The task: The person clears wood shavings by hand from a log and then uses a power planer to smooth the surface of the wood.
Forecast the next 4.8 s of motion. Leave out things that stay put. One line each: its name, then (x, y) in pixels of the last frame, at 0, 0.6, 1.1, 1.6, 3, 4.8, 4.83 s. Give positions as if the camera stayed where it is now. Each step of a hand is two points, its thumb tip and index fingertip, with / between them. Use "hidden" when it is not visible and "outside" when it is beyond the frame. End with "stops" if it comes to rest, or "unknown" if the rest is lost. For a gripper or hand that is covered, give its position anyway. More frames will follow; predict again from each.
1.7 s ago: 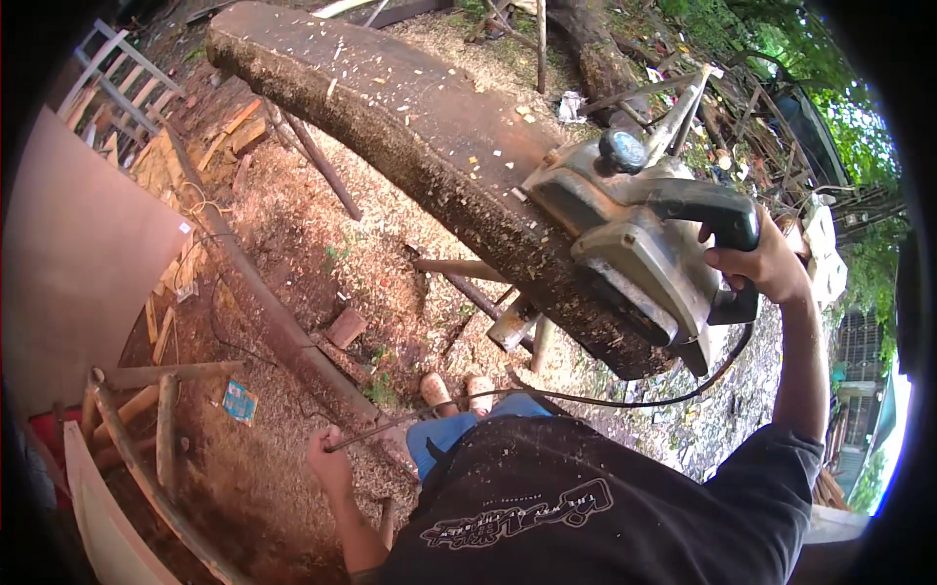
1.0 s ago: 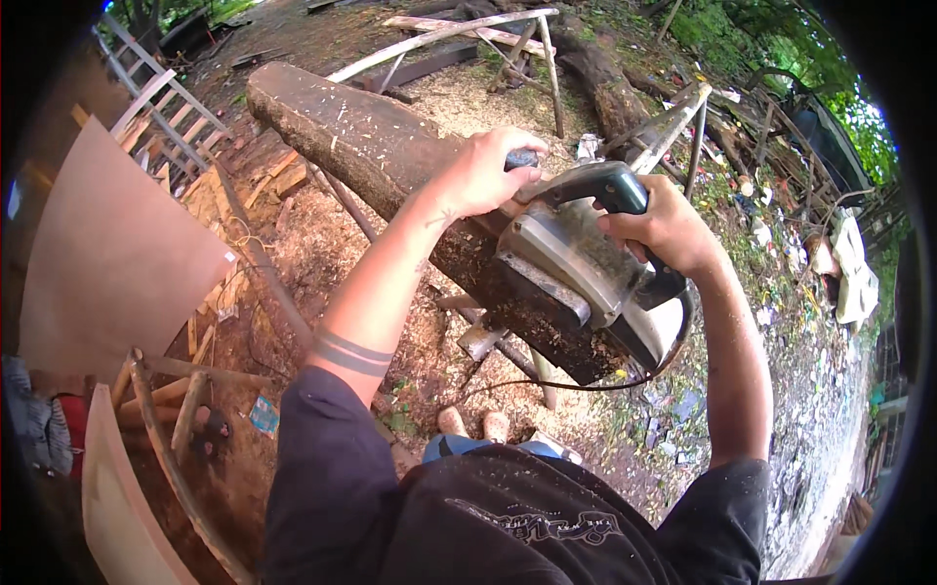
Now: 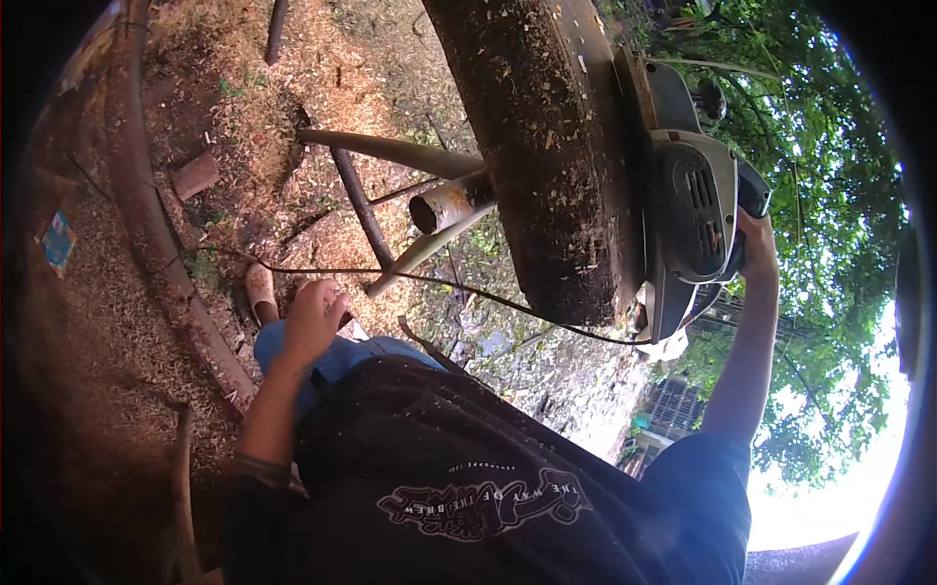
gray electric hand planer: (688, 197) (690, 201) (685, 208) (684, 213) (609, 192) hidden hidden
black planer power cord: (454, 285) (449, 293) (456, 301) (448, 304) (625, 338) (315, 313) (337, 326)
left hand: (346, 298)/(335, 287) (327, 301)/(318, 295) (322, 289)/(312, 285) (313, 281)/(306, 277) (670, 46)/(672, 41) (145, 300)/(151, 311) (153, 314)/(157, 317)
right hand: (730, 198)/(728, 202) (727, 207)/(726, 199) (727, 211)/(723, 198) (725, 213)/(724, 198) (724, 212)/(714, 195) (761, 285)/(716, 278) (755, 295)/(714, 291)

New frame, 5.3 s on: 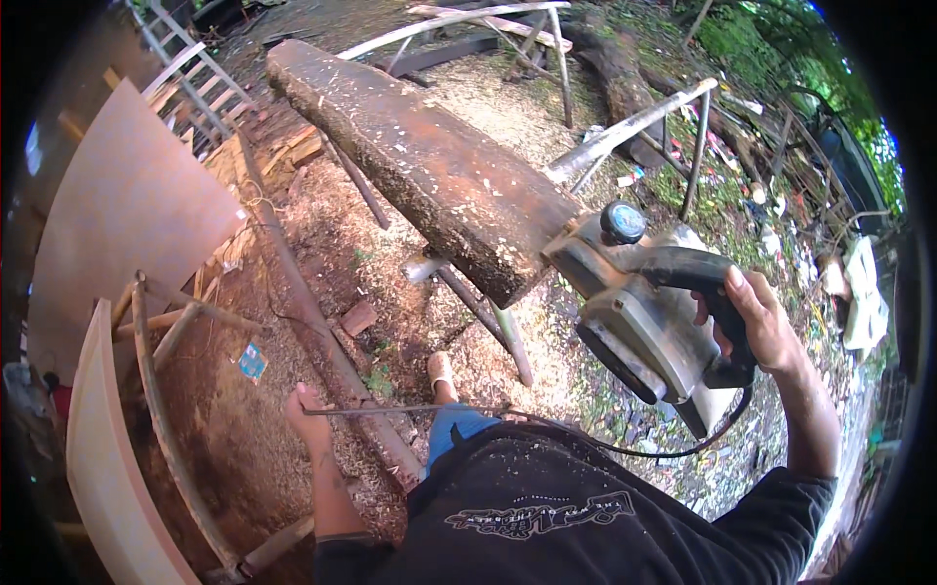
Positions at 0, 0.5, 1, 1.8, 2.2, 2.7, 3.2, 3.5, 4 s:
gray electric hand planer: (651, 314) (616, 267) (468, 142) (342, 71) (452, 141) (407, 99) (324, 58) (354, 87) (495, 163)
black planer power cord: (512, 414) (497, 421) (443, 364) (368, 231) (427, 374) (429, 356) (404, 265) (361, 228) (433, 366)
left hand: (298, 385)/(314, 396) (276, 359)/(293, 370) (228, 289)/(243, 296) (216, 328)/(220, 323) (241, 334)/(257, 339) (246, 266)/(265, 276) (227, 266)/(239, 274) (229, 295)/(238, 297) (255, 273)/(270, 289)
right hand: (734, 262)/(703, 299) (695, 201)/(688, 265) (508, 80)/(524, 136) (320, 14)/(322, 31) (487, 72)/(504, 118) (435, 40)/(449, 76) (302, 19)/(313, 32) (349, 31)/(372, 54) (555, 97)/(570, 136)

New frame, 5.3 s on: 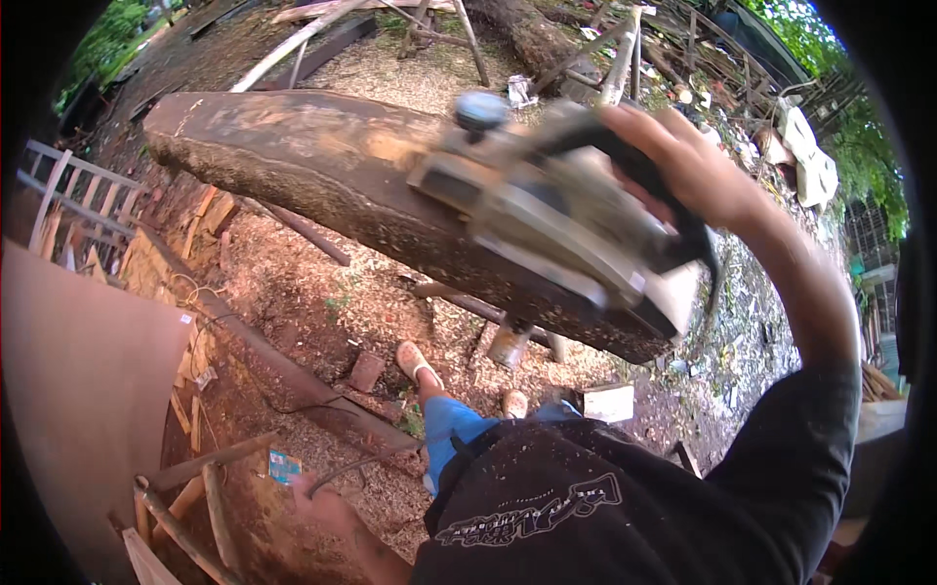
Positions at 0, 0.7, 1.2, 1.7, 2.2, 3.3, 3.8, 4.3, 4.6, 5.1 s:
gray electric hand planer: (564, 227) (298, 157) (202, 116) (430, 201) (374, 151) (219, 117) (266, 105) (155, 94) (159, 99) (263, 107)
black planer power cord: (351, 468) (412, 351) (245, 266) (418, 402) (350, 310) (212, 365) (276, 247) (222, 229) (199, 201) (274, 258)
left hand: (297, 480)/(310, 477) (259, 426)/(280, 425) (229, 438)/(239, 435) (281, 482)/(279, 478) (222, 361)/(230, 364) (160, 375)/(173, 379) (177, 285)/(185, 294) (145, 308)/(152, 314) (133, 319)/(143, 321) (177, 297)/(182, 303)
right hand: (604, 109)/(627, 181) (302, 60)/(342, 98) (146, 81)/(163, 90) (472, 84)/(485, 131) (412, 39)/(441, 89) (215, 55)/(237, 72) (271, 24)/(297, 45) (140, 66)/(148, 75) (143, 65)/(158, 72) (270, 29)/(289, 50)

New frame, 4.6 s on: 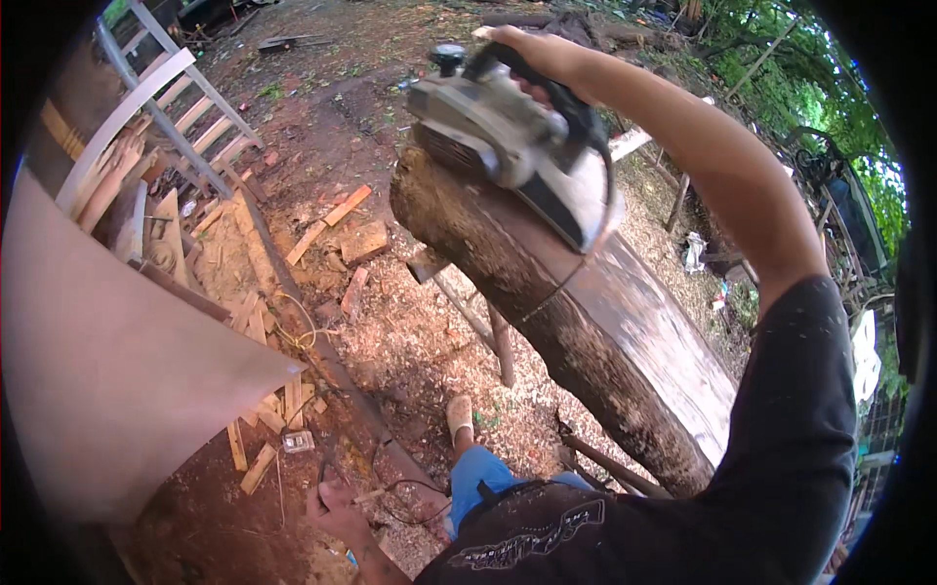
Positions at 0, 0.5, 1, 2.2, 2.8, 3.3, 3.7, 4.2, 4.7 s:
gray electric hand planer: (505, 139) (737, 418) (572, 186) (670, 349) (417, 98) (656, 352) (719, 404) (489, 128) (679, 308)
black planer power cord: (476, 342) (595, 493) (550, 454) (570, 462) (434, 328) (543, 442) (584, 484) (524, 393) (506, 350)
left hand: (320, 482)/(336, 486) (412, 473)/(414, 478) (366, 454)/(374, 464) (410, 471)/(411, 486) (340, 456)/(352, 464) (387, 513)/(396, 524) (449, 485)/(451, 496) (363, 441)/(375, 452) (378, 476)/(392, 486)
right hand: (503, 33)/(525, 78) (819, 404)/(800, 415) (619, 95)/(634, 151) (773, 301)/(749, 342) (387, 17)/(404, 48) (716, 258)/(702, 296) (814, 395)/(791, 398) (485, 33)/(511, 75) (698, 200)/(704, 262)

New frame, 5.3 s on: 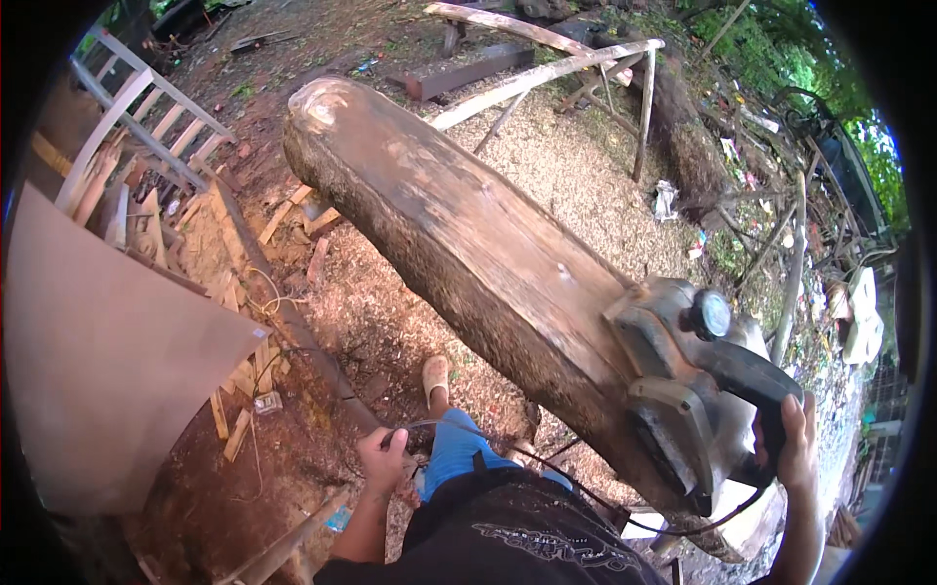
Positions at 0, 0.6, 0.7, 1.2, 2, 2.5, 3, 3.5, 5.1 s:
gray electric hand planer: (688, 392) (367, 93) (344, 76) (474, 191) (488, 183) (324, 75) (548, 246) (656, 340) (640, 354)
black planer power cord: (542, 462) (447, 392) (444, 375) (315, 333) (508, 432) (420, 334) (445, 340) (531, 453) (528, 450)
left hand: (402, 433)/(395, 449) (303, 392)/(312, 406) (294, 392)/(305, 405) (303, 426)/(317, 441) (343, 431)/(343, 441) (285, 421)/(294, 429) (324, 457)/(331, 468) (365, 432)/(370, 449) (376, 450)/(381, 461)
right hand: (790, 392)/(776, 395) (364, 14)/(395, 46) (323, 10)/(351, 34) (492, 76)/(527, 137) (546, 88)/(573, 156) (298, 13)/(317, 33) (603, 132)/(609, 191) (777, 313)/(746, 341) (759, 344)/(734, 345)

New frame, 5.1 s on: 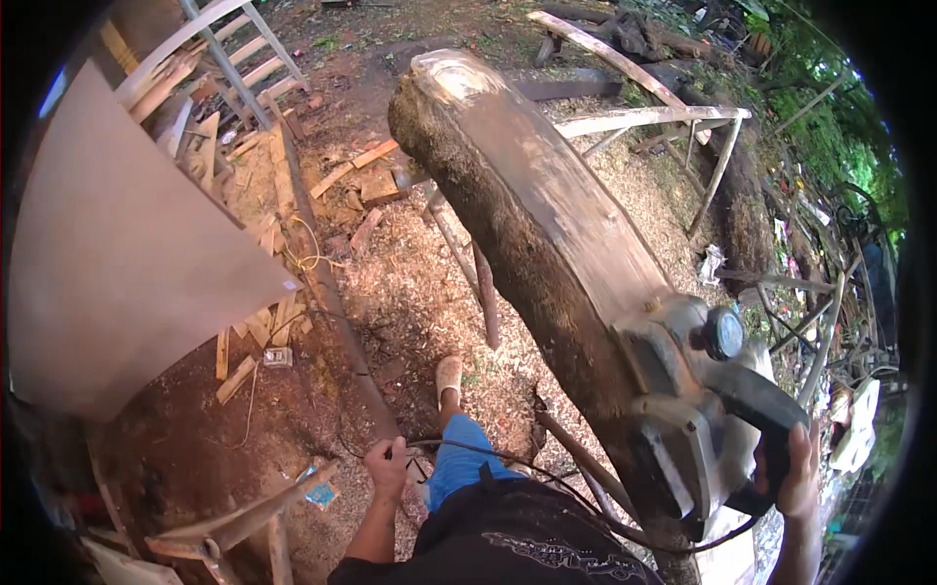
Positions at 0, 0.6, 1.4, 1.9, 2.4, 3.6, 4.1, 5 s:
gray electric hand planer: (700, 409) (445, 88) (668, 371) (680, 382) (450, 96) (688, 392) (475, 85) (713, 491)
black planer power cord: (549, 474) (478, 354) (513, 487) (559, 466) (423, 328) (543, 473) (432, 306) (529, 489)
left hand: (400, 439)/(400, 452) (340, 368)/(349, 388) (370, 447)/(373, 465) (406, 409)/(403, 428) (346, 360)/(352, 380) (385, 425)/(385, 441) (242, 369)/(257, 386) (365, 432)/(368, 452)
right hand: (799, 422)/(774, 419) (465, 2)/(485, 44) (756, 307)/(728, 327) (779, 390)/(751, 395) (458, 10)/(463, 39) (785, 415)/(771, 412) (484, 1)/(500, 43) (793, 504)/(777, 499)

